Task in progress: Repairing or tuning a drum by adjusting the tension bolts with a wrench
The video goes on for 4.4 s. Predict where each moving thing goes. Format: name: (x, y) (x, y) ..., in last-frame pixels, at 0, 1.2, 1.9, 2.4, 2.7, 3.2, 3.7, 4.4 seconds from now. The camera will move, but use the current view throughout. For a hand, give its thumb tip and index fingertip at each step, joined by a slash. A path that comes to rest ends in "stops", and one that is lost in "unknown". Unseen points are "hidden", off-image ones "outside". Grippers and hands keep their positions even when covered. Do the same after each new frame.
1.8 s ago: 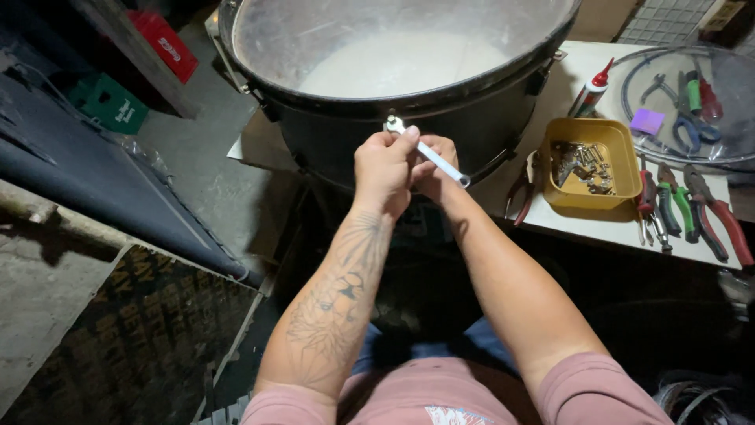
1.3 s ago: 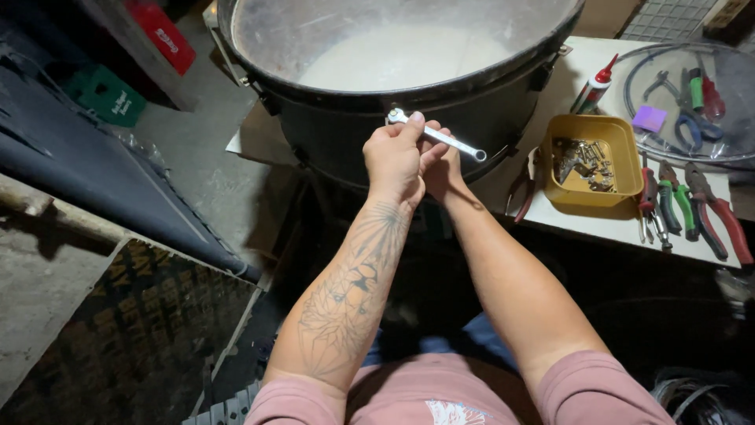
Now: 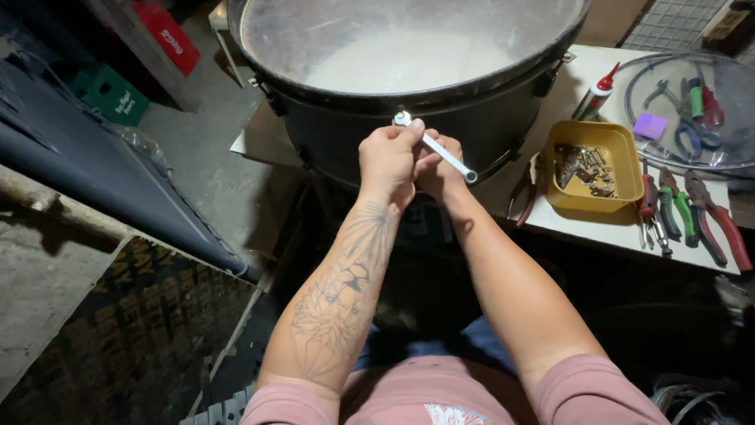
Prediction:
silver combination wrench: (436, 148) (433, 149) (346, 110) (425, 160) (437, 147) (439, 146) (396, 132) (423, 164)
left hand: (421, 120)/(417, 131) (421, 121)/(419, 130) (374, 110)/(375, 109) (427, 130)/(422, 138) (421, 121)/(418, 130) (419, 119)/(416, 129) (403, 133)/(400, 135) (423, 133)/(419, 140)
right hand: (421, 151)/(425, 161) (412, 152)/(415, 155) (404, 138)/(406, 131) (400, 169)/(413, 151) (417, 154)/(422, 158) (417, 154)/(425, 159) (401, 136)/(402, 133) (415, 148)/(414, 141)

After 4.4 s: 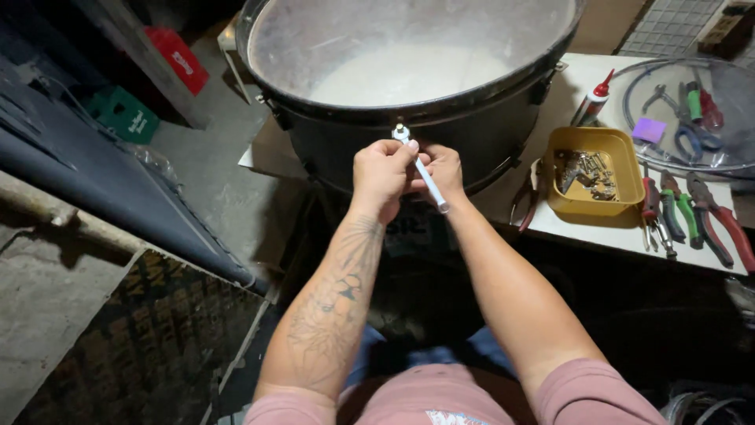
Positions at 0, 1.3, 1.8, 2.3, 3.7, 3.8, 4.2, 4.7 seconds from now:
silver combination wrench: (422, 171) (350, 119) (424, 170) (440, 153) (432, 158) (406, 171) (381, 122) (434, 159)
left hand: (422, 141)/(418, 149) (368, 125)/(376, 122) (424, 139)/(420, 147) (422, 128)/(421, 138) (423, 133)/(419, 141) (414, 144)/(415, 147) (380, 131)/(377, 129) (421, 132)/(421, 139)
right hand: (415, 157)/(414, 150) (406, 149)/(404, 140) (402, 173)/(413, 162) (420, 161)/(420, 165) (410, 163)/(418, 163) (405, 151)/(407, 150) (408, 145)/(408, 138) (415, 157)/(419, 162)

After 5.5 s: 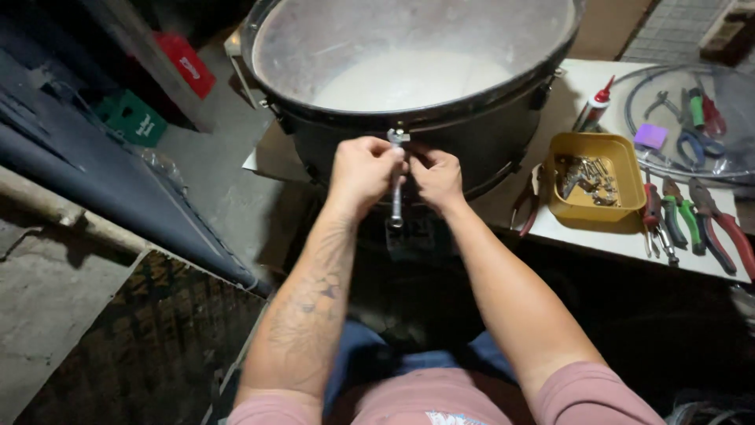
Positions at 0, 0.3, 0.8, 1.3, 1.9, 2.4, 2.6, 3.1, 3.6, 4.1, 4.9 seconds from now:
silver combination wrench: (396, 179) (426, 168) (396, 175) (398, 180) (432, 158) (355, 131) (405, 179) (412, 173) (384, 147) (427, 161) (396, 179)
left hand: (405, 155)/(403, 152) (422, 137)/(419, 145) (411, 154)/(408, 161) (408, 160)/(403, 160) (417, 133)/(418, 142) (364, 128)/(361, 129) (409, 155)/(406, 158) (414, 144)/(416, 149) (391, 146)/(389, 144) (413, 132)/(415, 142) (409, 159)/(404, 156)
right hand: (406, 155)/(404, 149) (406, 167)/(413, 166) (400, 154)/(402, 161) (410, 155)/(408, 145) (420, 163)/(421, 170) (403, 154)/(403, 146) (397, 151)/(402, 149) (415, 158)/(413, 161) (405, 153)/(403, 145) (415, 166)/(417, 170) (410, 153)/(407, 147)

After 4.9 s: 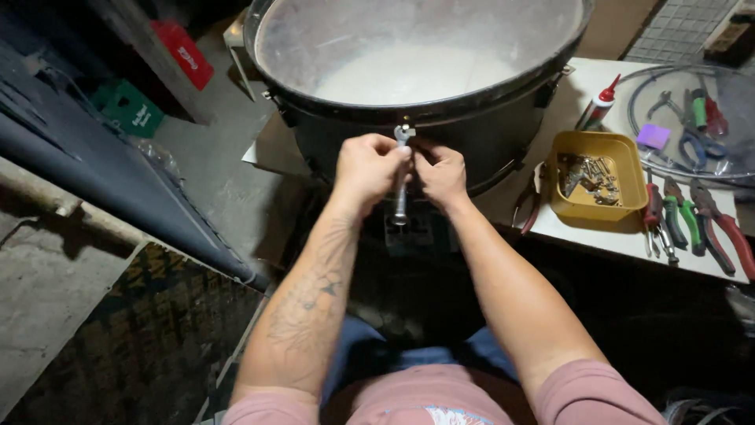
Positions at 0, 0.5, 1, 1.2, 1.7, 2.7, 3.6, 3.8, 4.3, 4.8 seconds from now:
silver combination wrench: (402, 176) (438, 156) (387, 128) (410, 171) (442, 151) (410, 173) (358, 120) (392, 128) (440, 156) (382, 132)
left hand: (416, 155)/(411, 152) (424, 130)/(427, 140) (386, 132)/(384, 130) (419, 142)/(414, 143) (425, 127)/(426, 139) (410, 149)/(405, 150) (381, 114)/(385, 117) (391, 136)/(385, 134) (425, 130)/(427, 141) (385, 132)/(382, 136)
right hand: (415, 150)/(413, 143) (424, 161)/(424, 166) (407, 150)/(406, 141) (408, 151)/(409, 139) (419, 162)/(424, 165) (407, 148)/(410, 142) (410, 148)/(408, 138) (409, 147)/(409, 138) (421, 160)/(426, 164) (409, 150)/(409, 139)

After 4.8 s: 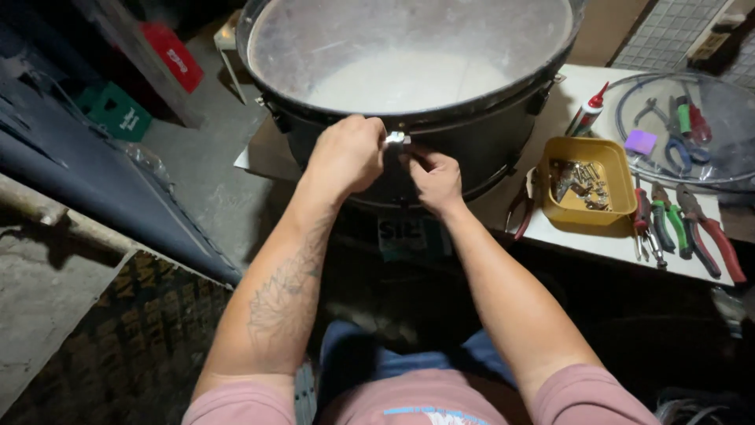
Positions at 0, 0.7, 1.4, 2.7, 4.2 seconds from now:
silver combination wrench: (377, 141) (323, 297) (279, 313) (429, 168) (379, 119)
left hand: (381, 140)/(378, 144) (326, 299)/(327, 300) (280, 315)/(283, 314) (418, 142)/(418, 155) (381, 120)/(380, 120)
right hand: (405, 158)/(404, 147) (398, 146)/(406, 162) (400, 147)/(390, 145) (411, 178)/(413, 174) (406, 151)/(409, 147)

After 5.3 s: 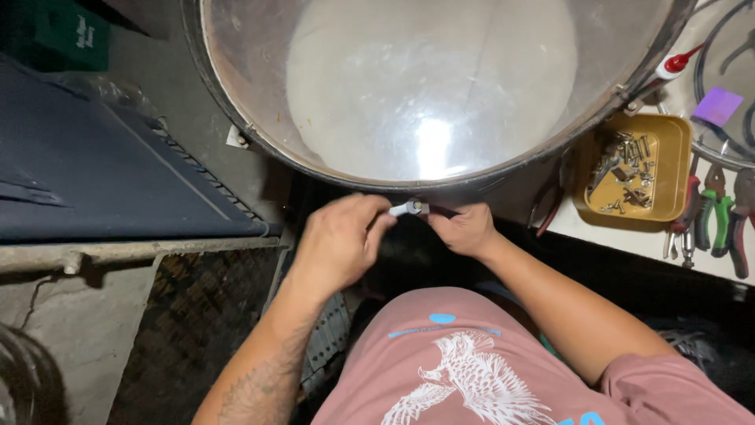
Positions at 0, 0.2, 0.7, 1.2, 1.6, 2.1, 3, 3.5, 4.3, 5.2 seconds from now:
silver combination wrench: (387, 214) (357, 212) (282, 187) (284, 153) (287, 162) (312, 204) (402, 230) (444, 256) (384, 225) (455, 246)
large black drum with clear head: (432, 57) (435, 54) (418, 70) (422, 68) (433, 72) (433, 83) stops
left hand: (390, 218)/(392, 209) (361, 218)/(357, 212) (303, 174)/(314, 194) (309, 149)/(310, 159) (303, 158)/(310, 175) (330, 210)/(324, 221) (403, 232)/(407, 230) (439, 236)/(439, 234) (382, 229)/(385, 221) (442, 223)/(444, 226)
right hand: (419, 209)/(421, 200) (423, 210)/(423, 201) (473, 211)/(469, 221) (466, 202)/(479, 228) (451, 188)/(465, 221) (459, 174)/(423, 183) (453, 179)/(425, 190) (455, 190)/(419, 211) (454, 183)/(427, 189) (452, 179)/(427, 206)

